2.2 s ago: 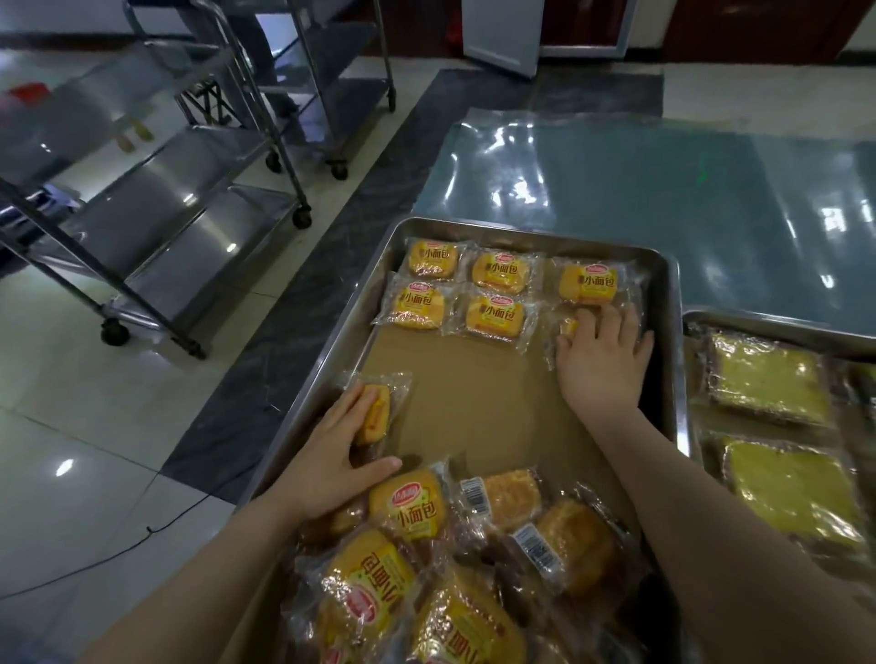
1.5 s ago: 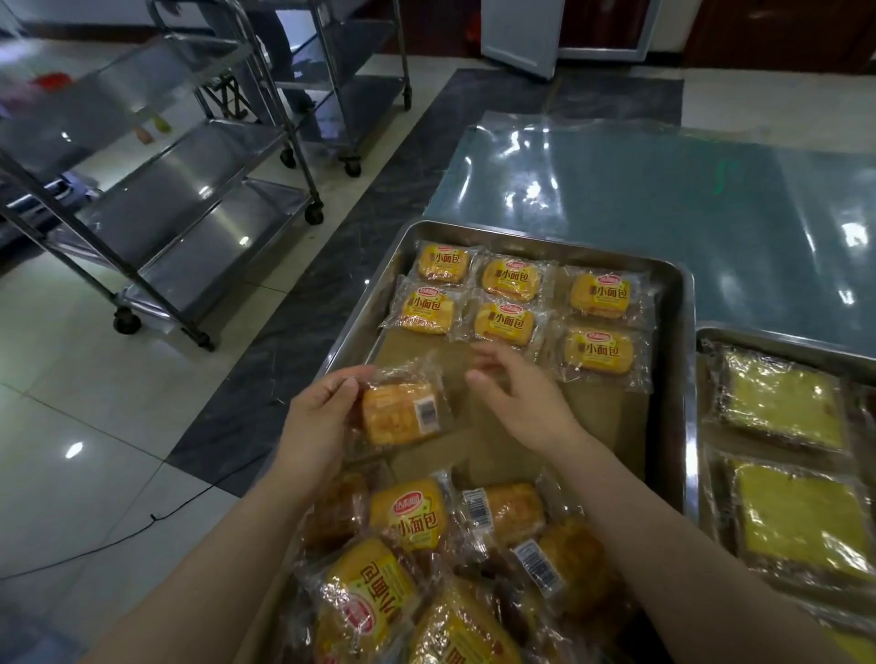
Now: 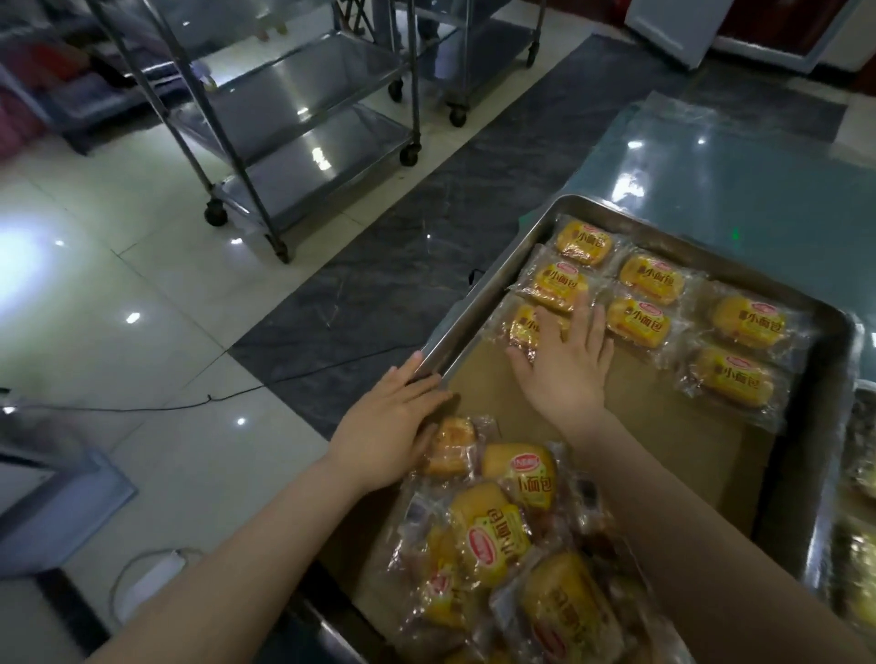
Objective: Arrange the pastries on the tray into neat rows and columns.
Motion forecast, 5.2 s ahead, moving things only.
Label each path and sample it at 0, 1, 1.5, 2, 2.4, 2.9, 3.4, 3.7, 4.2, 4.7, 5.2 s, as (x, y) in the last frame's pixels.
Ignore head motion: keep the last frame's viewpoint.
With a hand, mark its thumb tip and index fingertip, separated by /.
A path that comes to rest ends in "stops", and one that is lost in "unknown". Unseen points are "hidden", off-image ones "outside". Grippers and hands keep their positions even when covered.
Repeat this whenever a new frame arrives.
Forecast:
wrapped yellow pastry: hidden (618, 401) (613, 369) (625, 386) stops
wrapped yellow pastry: (591, 504) (591, 504) (591, 504) (591, 504) (631, 527) (688, 517) (685, 509) (686, 521) (697, 500) (696, 472) (703, 468)
wrapped yellow pastry: (449, 446) (449, 446) (449, 446) (449, 446) (449, 446) (449, 446) (449, 446) (449, 446) (511, 397) (497, 388) (526, 380)
left hand: (442, 419)/(459, 379) (436, 466)/(439, 405) (454, 476)/(471, 397) (465, 505)/(470, 401) (449, 480)/(469, 396) (441, 463)/(468, 391) (467, 454)/(476, 387) (480, 436)/(490, 374) (484, 396)/(489, 367) (480, 331)/(486, 331) (509, 344)/(507, 338)
right hand: (513, 344)/(535, 305) (622, 391)/(658, 352) (595, 373)/(607, 329) (632, 408)/(644, 357) (610, 553)/(626, 485) (649, 532)/(680, 513) (650, 503)/(705, 469) (670, 507)/(700, 466) (674, 521)/(659, 482) (679, 447)/(711, 435) (668, 474)/(673, 426)

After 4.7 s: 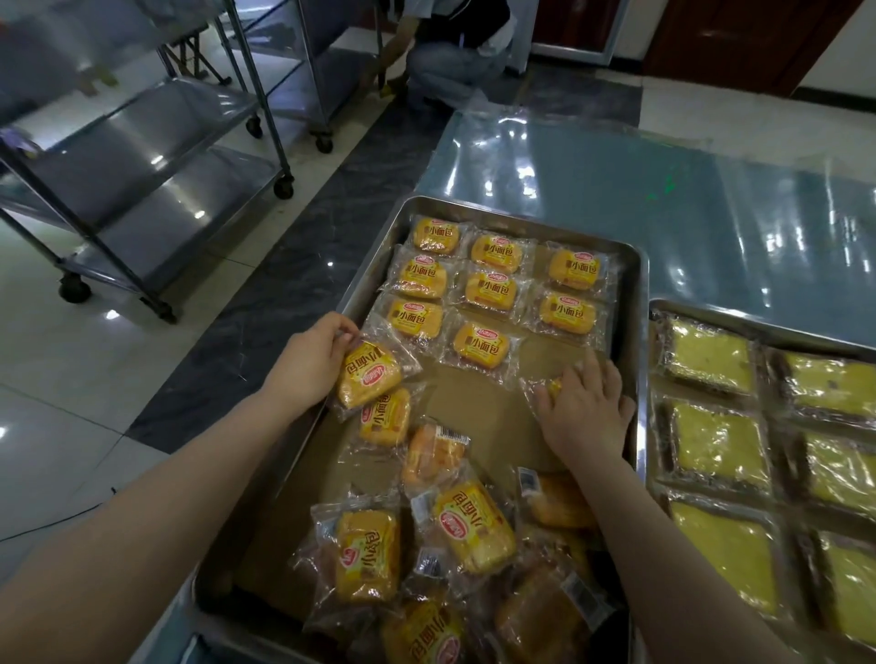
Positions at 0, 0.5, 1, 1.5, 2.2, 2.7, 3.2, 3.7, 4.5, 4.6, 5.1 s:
wrapped yellow pastry: (557, 398) (560, 393) (574, 369) stops
wrapped yellow pastry: (368, 374) (392, 363) (382, 375) (359, 371) (395, 381) (393, 374) (378, 378) stops
wrapped yellow pastry: (385, 418) (385, 418) (385, 418) (406, 406) (472, 401) (458, 384) stops
wrapped yellow pastry: (433, 457) (433, 457) (433, 457) (433, 457) (433, 457) (433, 457) (435, 455) (401, 466) (358, 452) (360, 450) (356, 457)
wrapped yellow pastry: (474, 526) (474, 526) (474, 526) (474, 526) (474, 526) (474, 526) (474, 526) (458, 558) (534, 445) (549, 434) (546, 429)
wrapped yellow pastry: (557, 500) (557, 500) (557, 500) (557, 500) (557, 500) (557, 500) (557, 500) (557, 500) (557, 500) (557, 500) (548, 520)
left hand: (352, 331)/(358, 330) (380, 336)/(378, 331) (355, 371)/(354, 379) (329, 379)/(335, 382) (392, 378)/(394, 382) (417, 395)/(418, 341) (418, 450)/(420, 438) (407, 481)/(391, 425) (336, 485)/(370, 470) (337, 488)/(369, 469) (380, 502)/(388, 447)
right hand: (539, 383)/(564, 367) (538, 407)/(534, 368) (481, 378)/(494, 360) (434, 397)/(433, 395) (471, 387)/(489, 341) (435, 391)/(450, 339) (465, 445)/(467, 431) (448, 532)/(462, 523) (559, 441)/(578, 428) (557, 443)/(597, 410) (508, 457)/(515, 411)

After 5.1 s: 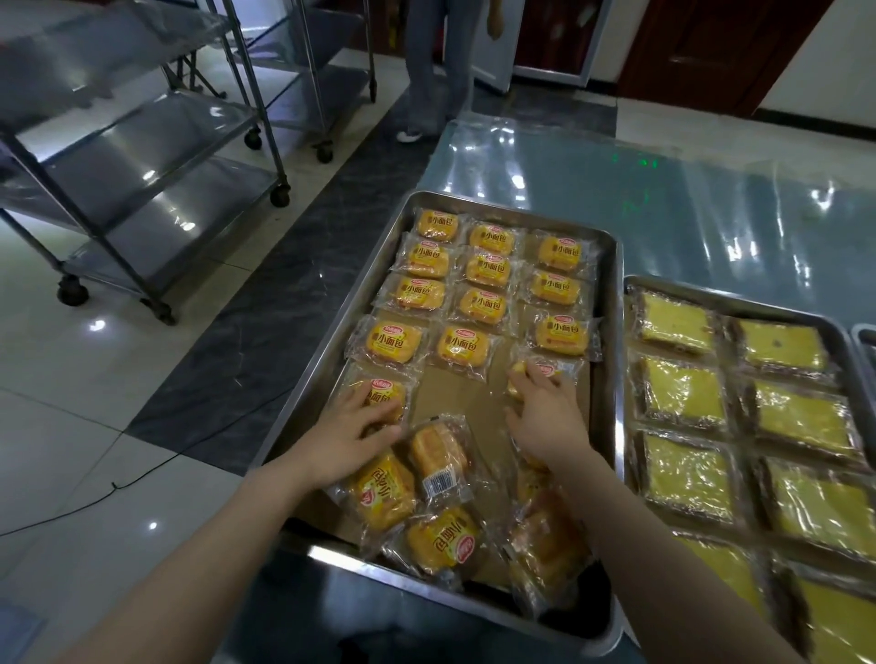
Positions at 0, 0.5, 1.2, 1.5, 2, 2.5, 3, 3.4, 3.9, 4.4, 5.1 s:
wrapped yellow pastry: (438, 456) (439, 460) (438, 446) (430, 426) (429, 404) (426, 429) (453, 431) (449, 416) (443, 401) stops
wrapped yellow pastry: (545, 452) (535, 463) (533, 441) (538, 415) (543, 429) (514, 434) (528, 432) (539, 430) (539, 430) (528, 428) (531, 425)
wrapped yellow pastry: (383, 489) (383, 489) (383, 489) (383, 489) (383, 489) (383, 489) (383, 489) (383, 489) (383, 489) (370, 501) (343, 455)
left hand: (403, 431)/(405, 393) (419, 449)/(435, 405) (428, 443)/(436, 435) (398, 399)/(414, 407) (396, 375)/(403, 384) (415, 375)/(417, 379) (426, 392)/(425, 366) (404, 432)/(401, 376) (396, 436)/(393, 381) (378, 444)/(372, 433) (331, 459)/(297, 467)
right hand: (508, 403)/(512, 367) (513, 483)/(535, 429) (544, 431)/(554, 418) (562, 423)/(573, 388) (569, 444)/(546, 441) (504, 449)/(505, 410) (487, 416)/(494, 405) (454, 422)/(448, 368) (425, 411)/(450, 361) (509, 457)/(529, 397) (338, 489)/(361, 451)

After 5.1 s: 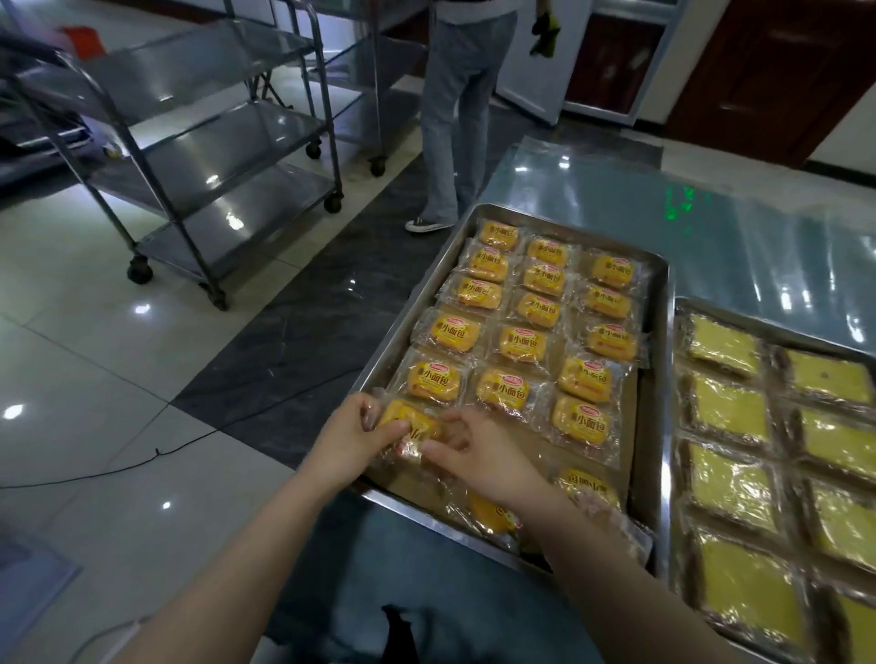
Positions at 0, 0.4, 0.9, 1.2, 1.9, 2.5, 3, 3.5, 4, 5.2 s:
wrapped yellow pastry: (408, 426) (405, 413) (402, 436) (373, 421) (424, 436) (441, 437) (430, 428) (427, 431) (424, 433) hidden
wrapped yellow pastry: (451, 452) (451, 452) (451, 452) (440, 446) (494, 419) (536, 443) (489, 432) (503, 439) stops
wrapped yellow pastry: (491, 511) (491, 511) (491, 511) (491, 511) (491, 511) (491, 511) (491, 511) (491, 511) (521, 504) (455, 440)
wrapped yellow pastry: (586, 491) (586, 491) (586, 491) (586, 491) (586, 491) (586, 491) (586, 491) (587, 486) (589, 481) (568, 479)
left hand: (405, 422)/(375, 425) (390, 398)/(385, 394) (404, 428)/(406, 417) (368, 416)/(358, 417) (383, 410)/(386, 438) (468, 447)/(471, 388) (456, 433)/(441, 376) (459, 423)/(460, 388) (511, 503)/(488, 505) (432, 427)/(436, 420)
right hand: (416, 445)/(433, 418) (428, 439)/(430, 411) (450, 396)/(444, 385) (435, 491)/(430, 425) (523, 414)/(526, 405) (510, 388)/(518, 402) (488, 466)/(490, 412) (532, 448)/(521, 423) (583, 484)/(593, 459) (607, 475)/(606, 450)

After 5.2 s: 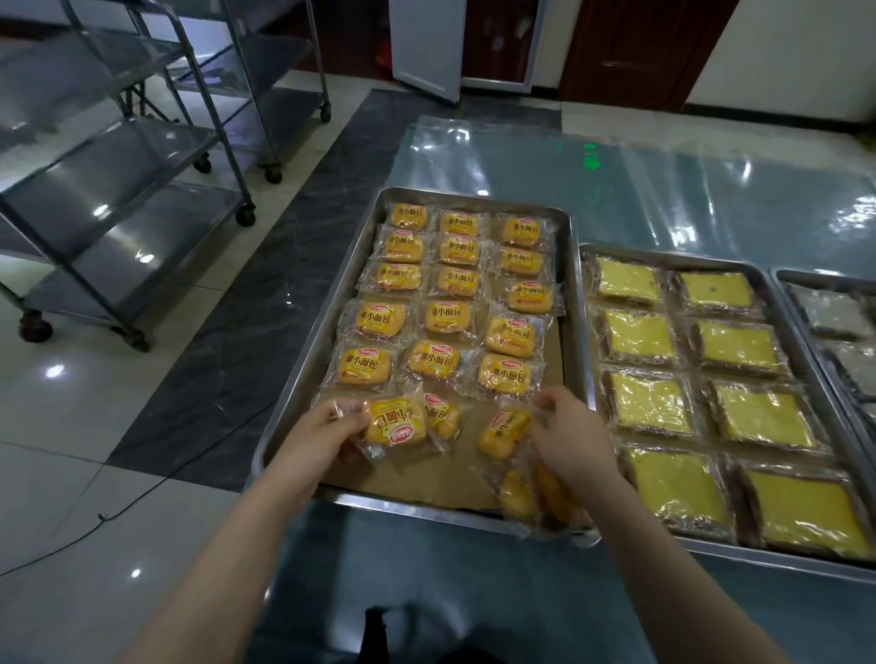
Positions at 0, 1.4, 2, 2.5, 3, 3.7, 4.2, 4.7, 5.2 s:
wrapped yellow pastry: hidden hidden (354, 410) (351, 398) (356, 390) stops
wrapped yellow pastry: (437, 413) (437, 413) (437, 413) (437, 413) (430, 397) (436, 392) (438, 393) (445, 397) (445, 348)
wrapped yellow pastry: (393, 422) (336, 454) (358, 453) (343, 449) (348, 454) (343, 449) stops
wrapped yellow pastry: (505, 431) (506, 426) (506, 426) (506, 426) (506, 426) (510, 441) (512, 448) (515, 454) (516, 458)
left hand: (367, 415)/(370, 407) (321, 429)/(341, 406) (349, 444)/(356, 431) (332, 435)/(347, 411) (341, 424)/(347, 401) (390, 429)/(373, 371) (456, 445)/(461, 389) (456, 415)/(466, 374) (477, 347)/(473, 301)
right hand: (540, 419)/(536, 397) (333, 413)/(319, 404) (377, 428)/(340, 413) (384, 428)/(341, 384) (413, 408)/(422, 359) (437, 413)/(440, 361) (495, 452)/(505, 414) (479, 382)/(510, 335) (499, 378)/(505, 351)

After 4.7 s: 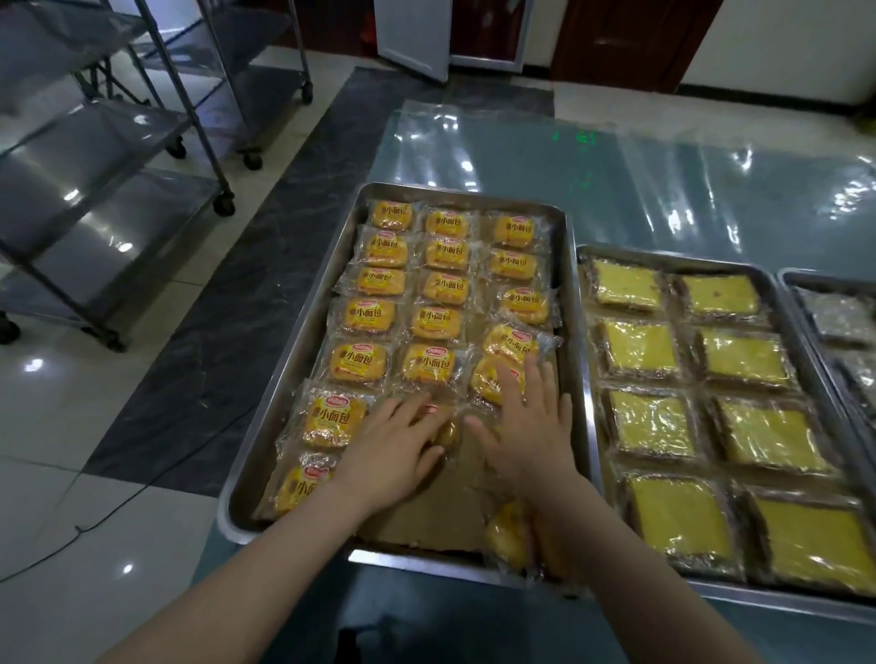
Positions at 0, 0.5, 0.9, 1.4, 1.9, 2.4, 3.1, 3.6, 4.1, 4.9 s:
wrapped yellow pastry: (431, 423) (432, 367) (432, 367) (432, 367) (432, 367) (432, 367) (432, 367) (432, 367) (435, 435) (435, 416)
wrapped yellow pastry: (507, 467) (509, 467) (509, 467) (509, 467) (509, 467) (509, 467) (509, 467) (509, 467) (525, 476) (530, 442)
left hand: (444, 445)/(454, 399) (466, 365)/(462, 315) (473, 371)/(459, 325) (473, 289)/(468, 252) (479, 283)/(472, 247) (473, 294)/(468, 249) (468, 325)/(459, 274) (474, 369)/(459, 312) (437, 451)/(450, 401) (447, 466)/(459, 407)
right hand: (468, 408)/(502, 354) (491, 399)/(496, 368) (487, 352)/(500, 316) (503, 289)/(503, 258) (493, 286)/(509, 253) (497, 286)/(521, 249) (497, 325)/(524, 278) (482, 358)/(510, 310) (535, 449)/(525, 430) (528, 475)/(519, 447)

